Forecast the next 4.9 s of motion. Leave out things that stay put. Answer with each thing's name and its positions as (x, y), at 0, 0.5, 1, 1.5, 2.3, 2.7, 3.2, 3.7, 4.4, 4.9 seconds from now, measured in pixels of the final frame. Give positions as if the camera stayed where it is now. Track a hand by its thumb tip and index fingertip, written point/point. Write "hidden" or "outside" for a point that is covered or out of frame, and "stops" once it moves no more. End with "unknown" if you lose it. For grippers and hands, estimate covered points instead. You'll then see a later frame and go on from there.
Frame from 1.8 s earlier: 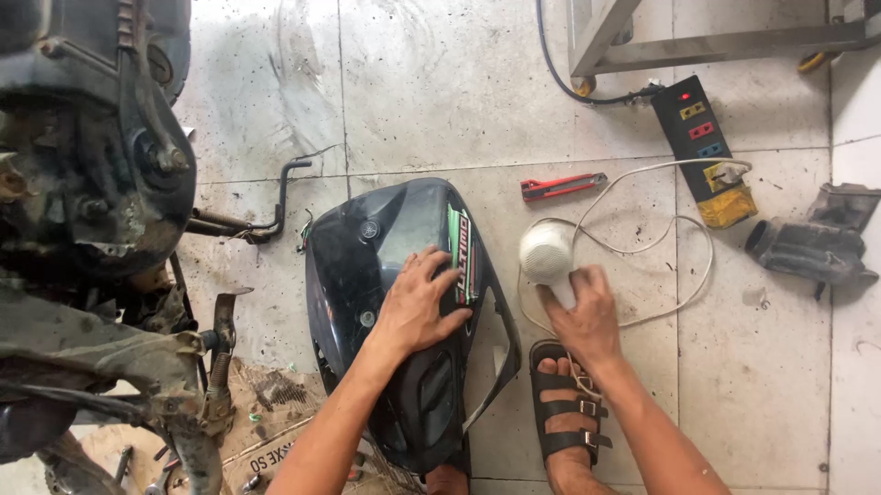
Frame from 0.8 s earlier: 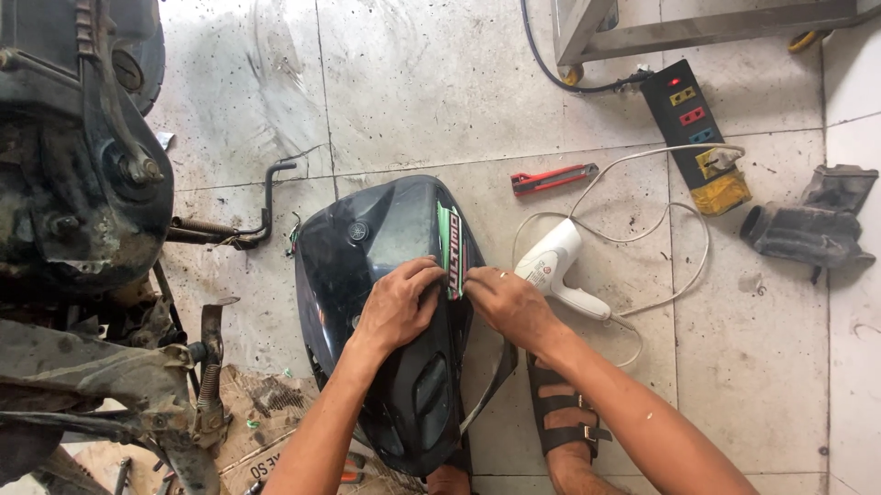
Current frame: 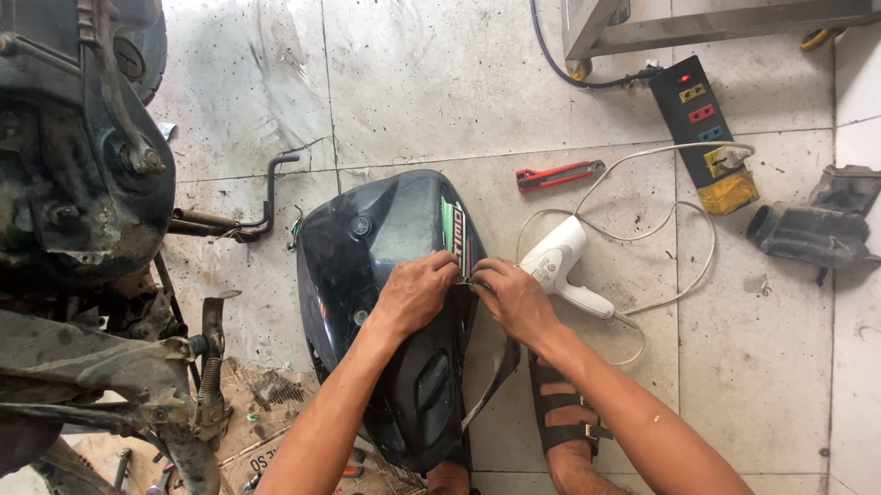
left hand: (454, 272)/(452, 279) (456, 269)/(454, 277) (453, 267)/(456, 268) (456, 263)/(455, 266) (464, 289)/(456, 264) (457, 275)/(456, 276) (456, 267)/(455, 270) stops
right hand: (477, 287)/(474, 281) (478, 278)/(478, 271) (479, 275)/(480, 268) (478, 269)/(480, 263) (470, 279)/(475, 275) (468, 276)/(477, 275) (468, 275)/(478, 268) (468, 271)/(478, 266) (467, 266)/(475, 260) (563, 312)/(586, 292)

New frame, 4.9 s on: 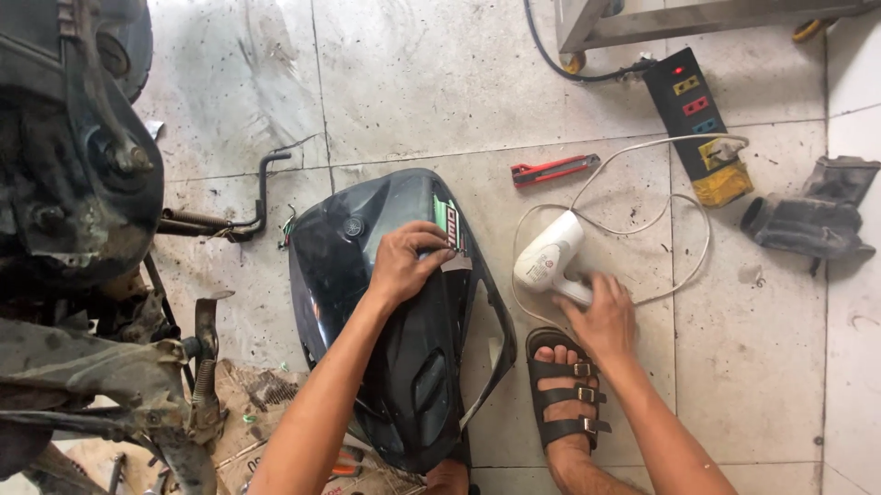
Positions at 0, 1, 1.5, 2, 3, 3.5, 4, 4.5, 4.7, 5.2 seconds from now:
white hair dryer: (551, 258) (507, 253) (505, 272) (505, 270) (510, 270) (508, 270) (531, 262) (578, 260) stops
green and white lettered sticker: (447, 227) (449, 249) (457, 262) (457, 260) (459, 262) (459, 261) (461, 263) (461, 255) stops
left hand: (449, 255)/(447, 253) (453, 290)/(451, 300) (454, 314)/(456, 321) (457, 312)/(462, 312) (453, 306)/(453, 319) (452, 305)/(454, 316) (456, 295)/(450, 303) (457, 281)/(450, 281) (458, 276)/(450, 287) (455, 274)/(445, 287)
right hand: (558, 301)/(580, 281) (502, 297)/(512, 281) (501, 313)/(513, 313) (503, 311)/(512, 308) (503, 307)/(518, 313) (503, 307)/(518, 312) (527, 292)/(546, 288) (509, 310)/(524, 288) (456, 306)/(467, 292) (469, 290)/(478, 286)

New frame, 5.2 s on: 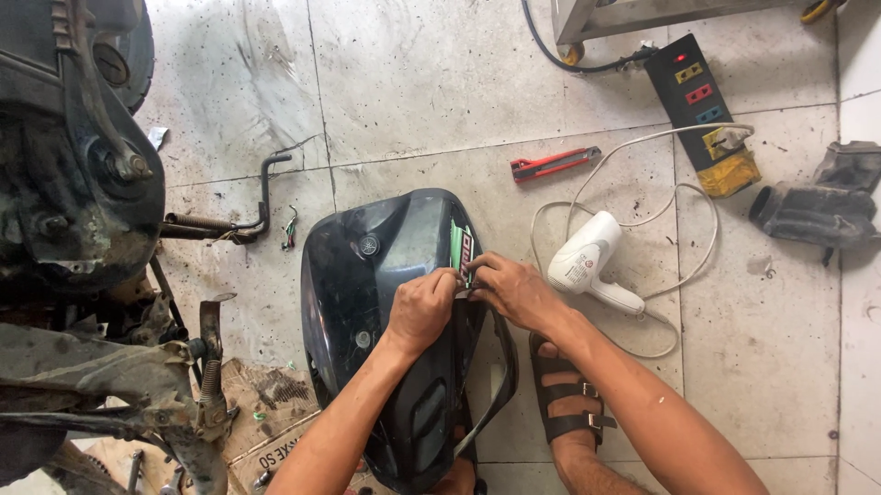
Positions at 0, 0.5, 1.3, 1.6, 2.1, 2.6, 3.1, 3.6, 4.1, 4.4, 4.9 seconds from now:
left hand: (460, 277)/(450, 291) (458, 274)/(448, 290) (458, 270)/(447, 288) (456, 271)/(447, 289) (454, 272)/(445, 289) (446, 268)/(441, 288) (443, 265)/(444, 277) (441, 257)/(430, 254) (416, 286)/(401, 277) stops
right hand: (474, 292)/(484, 289) (471, 287)/(484, 281) (478, 289)/(483, 286) (480, 299)/(486, 279) (474, 287)/(477, 283) (474, 279)/(471, 280) (475, 275)/(469, 274) (455, 307)/(454, 302) stops

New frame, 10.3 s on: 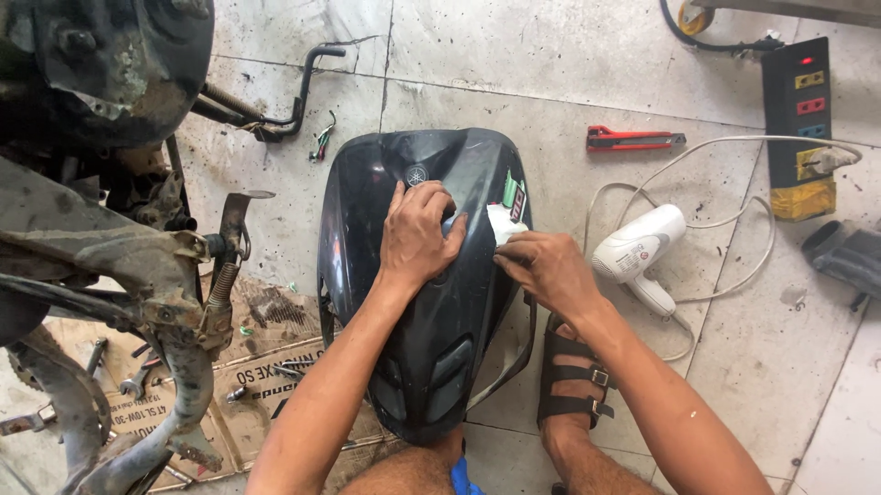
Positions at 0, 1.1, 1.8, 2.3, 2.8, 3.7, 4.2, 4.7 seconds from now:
right hand: (501, 259)/(499, 256) (504, 255)/(499, 251) (504, 250)/(497, 237) (505, 258)/(495, 244) stops

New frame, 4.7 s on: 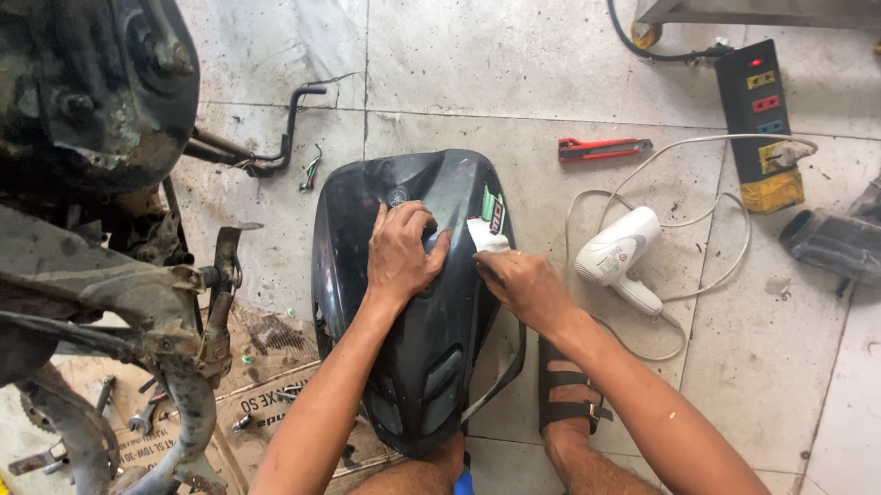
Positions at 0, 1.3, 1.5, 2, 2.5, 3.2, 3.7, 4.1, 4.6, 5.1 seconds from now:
right hand: (489, 274)/(480, 260) (499, 261)/(493, 255) (494, 265)/(486, 261) (485, 271)/(487, 264) (486, 267)/(487, 257) (482, 269)/(486, 264) (489, 268)/(486, 257) (495, 261)/(504, 268) (487, 265)/(481, 258) (486, 262)/(479, 260)

